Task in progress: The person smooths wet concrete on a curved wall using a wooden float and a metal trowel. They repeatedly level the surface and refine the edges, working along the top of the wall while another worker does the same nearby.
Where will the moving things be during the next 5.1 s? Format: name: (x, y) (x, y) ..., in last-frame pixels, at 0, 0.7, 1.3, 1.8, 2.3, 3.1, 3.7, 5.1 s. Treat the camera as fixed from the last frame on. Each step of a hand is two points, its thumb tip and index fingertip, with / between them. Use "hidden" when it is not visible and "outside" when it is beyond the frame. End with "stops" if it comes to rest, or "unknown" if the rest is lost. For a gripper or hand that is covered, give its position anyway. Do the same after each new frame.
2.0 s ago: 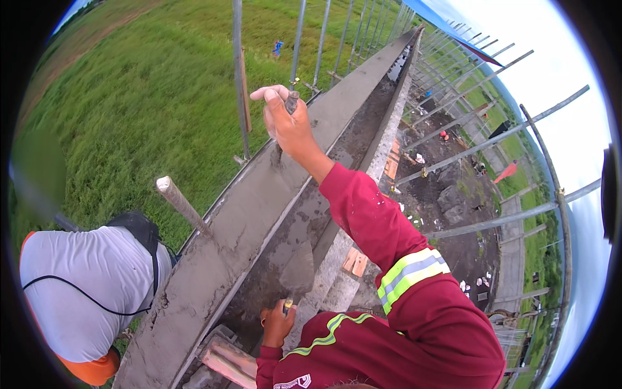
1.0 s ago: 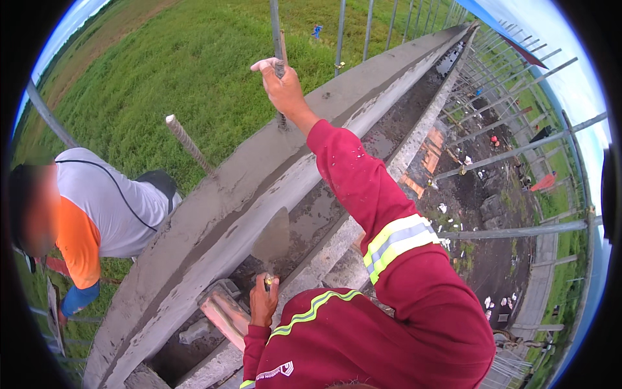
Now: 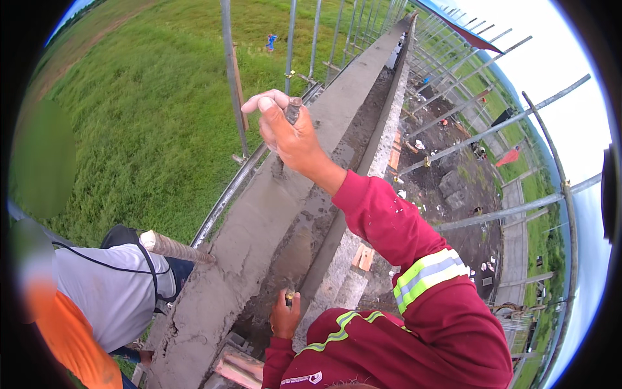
metal trowel with yellow-tipped handle: (291, 270) (255, 296) (276, 228) (331, 228) (281, 243) (264, 263) (253, 301) (256, 320)
left hand: (297, 295)/(288, 291) (276, 312)/(267, 309) (297, 248)/(285, 245) (335, 257)/(320, 254) (285, 279)/(262, 287) (276, 295)/(258, 310) (266, 326)/(250, 341) (266, 357)/(263, 365)
right hand: (264, 100)/(248, 114) (256, 93)/(239, 103) (240, 98)/(228, 113) (231, 110)/(216, 120) (222, 132)/(202, 142) (218, 133)/(197, 146) (217, 131)/(195, 142) (223, 123)/(199, 131)

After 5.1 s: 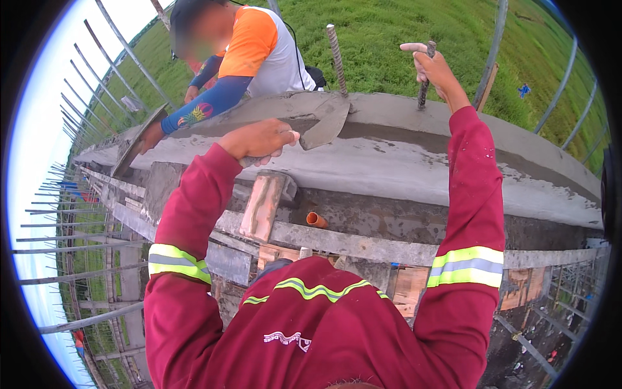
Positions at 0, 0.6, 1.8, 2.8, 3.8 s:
metal trowel with yellow-tipped handle: (319, 126) (288, 118) (256, 118) (259, 127) (305, 125)
left hand: (293, 135)/(283, 148) (273, 132)/(260, 132) (245, 125)/(239, 138) (248, 131)/(236, 137) (286, 136)/(271, 141)

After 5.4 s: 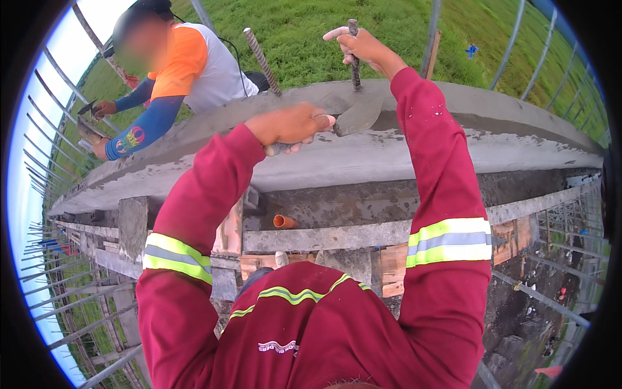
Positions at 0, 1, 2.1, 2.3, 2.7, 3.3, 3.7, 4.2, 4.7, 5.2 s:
metal trowel with yellow-tipped handle: (352, 116) (322, 122) (261, 199) (244, 218) (201, 224) (207, 222) (212, 221) (218, 218) stops
rectangular wooden float: (231, 228) (231, 228) (231, 228) (231, 228) (231, 228) (229, 218) (225, 188) (286, 136) (331, 124) (290, 159)
left hand: (332, 121)/(318, 132) (304, 130)/(290, 133) (253, 223)/(249, 214) (240, 243)/(237, 235) (205, 237)/(203, 236) (231, 224)/(228, 216) (227, 215)/(226, 197) (234, 68)/(230, 48) (262, 10)/(279, 14) (264, 10)/(279, 13)
right hand: (339, 37)/(325, 38) (341, 39)/(327, 43) (365, 40)/(353, 39) (385, 40)/(377, 39) (407, 36)/(403, 37) (373, 39)/(368, 37) (262, 177)/(272, 174) (289, 144)/(292, 143) (343, 130)/(337, 130) (298, 157)/(309, 158)

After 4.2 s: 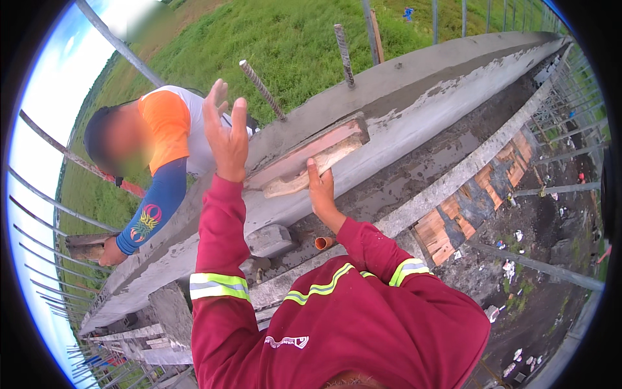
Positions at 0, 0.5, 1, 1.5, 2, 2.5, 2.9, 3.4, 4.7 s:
rectangular wooden float: (307, 156) (340, 129) (315, 177) (319, 144) (362, 117) (365, 119) (416, 95) (329, 173) (364, 118)
left hand: (241, 105)/(227, 87) (239, 44)/(254, 43) (241, 43)/(254, 43) (239, 42)/(251, 42) (237, 44)/(249, 44) (236, 45)/(248, 45) (235, 44)/(247, 44) (241, 42)/(252, 43) (242, 44)/(252, 45)
right hand: (311, 163)/(309, 163) (351, 130)/(343, 133) (319, 174)/(327, 171) (324, 144)/(326, 147) (369, 123)/(366, 126) (366, 123)/(367, 126) (424, 94)/(420, 99) (334, 189)/(341, 177) (356, 123)/(359, 106)

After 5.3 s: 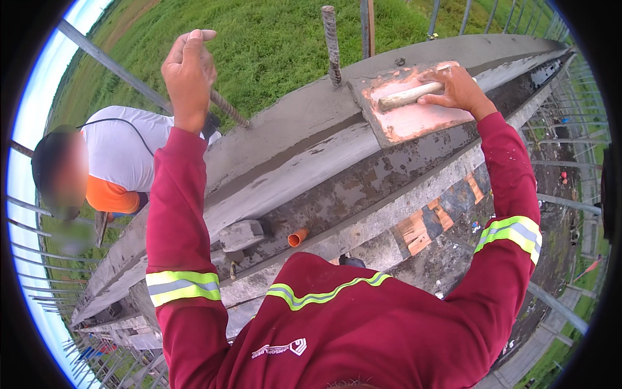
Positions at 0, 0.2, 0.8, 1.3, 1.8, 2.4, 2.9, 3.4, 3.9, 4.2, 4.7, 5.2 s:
rectangular wooden float: (416, 101) (414, 109) (333, 136) (255, 181) (328, 137) (413, 119) (306, 107) (327, 172) (322, 157) (362, 185) (325, 156) (320, 141)
left hand: (195, 34)/(213, 33) (199, 32)/(216, 32) (205, 29)/(222, 30) (209, 27)/(225, 29) (205, 30)/(221, 31) (195, 28)/(210, 27) (187, 16)/(199, 10) (201, 24)/(216, 24) (211, 26)/(227, 27) (215, 27)/(231, 27) (220, 26)/(235, 27) (220, 24)/(235, 24)
right hand: (420, 103)/(423, 77) (416, 111)/(419, 86) (326, 142)/(341, 108) (223, 202)/(241, 174) (318, 144)/(335, 111) (430, 118)/(430, 115) (319, 115)/(325, 119) (341, 178)/(334, 178) (338, 161)/(333, 159) (377, 190)/(383, 178) (321, 134)/(334, 118) (313, 118)/(325, 111)

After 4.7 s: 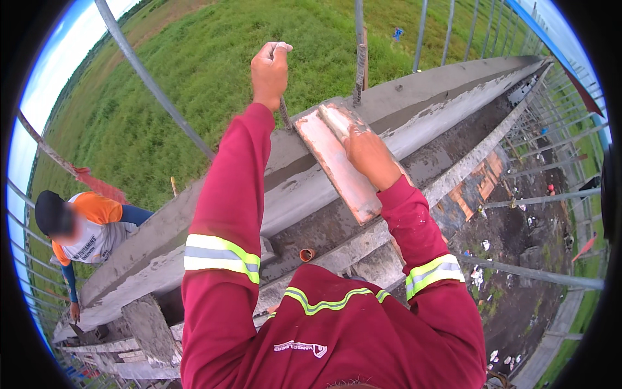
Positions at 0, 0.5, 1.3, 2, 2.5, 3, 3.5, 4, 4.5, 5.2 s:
rectangular wooden float: (348, 159) (341, 149) (351, 188) (402, 133) (396, 126) (437, 100) (335, 88) (316, 99) (344, 72) (407, 149)
left hand: (282, 46)/(290, 50) (283, 45)/(291, 48) (282, 45)/(290, 48) (279, 47)/(286, 50) (276, 47)/(283, 51) (277, 47)/(283, 50) (273, 51)/(279, 54) (272, 49)/(279, 52) (271, 49)/(278, 52) (310, 138)/(280, 117)
right hand: (345, 140)/(353, 130) (337, 129)/(345, 126) (353, 175)/(362, 164) (407, 115)/(416, 110) (394, 112)/(402, 104) (442, 97)/(450, 88) (338, 85)/(340, 69) (321, 97)/(320, 81) (346, 70)/(348, 56) (416, 146)/(407, 146)

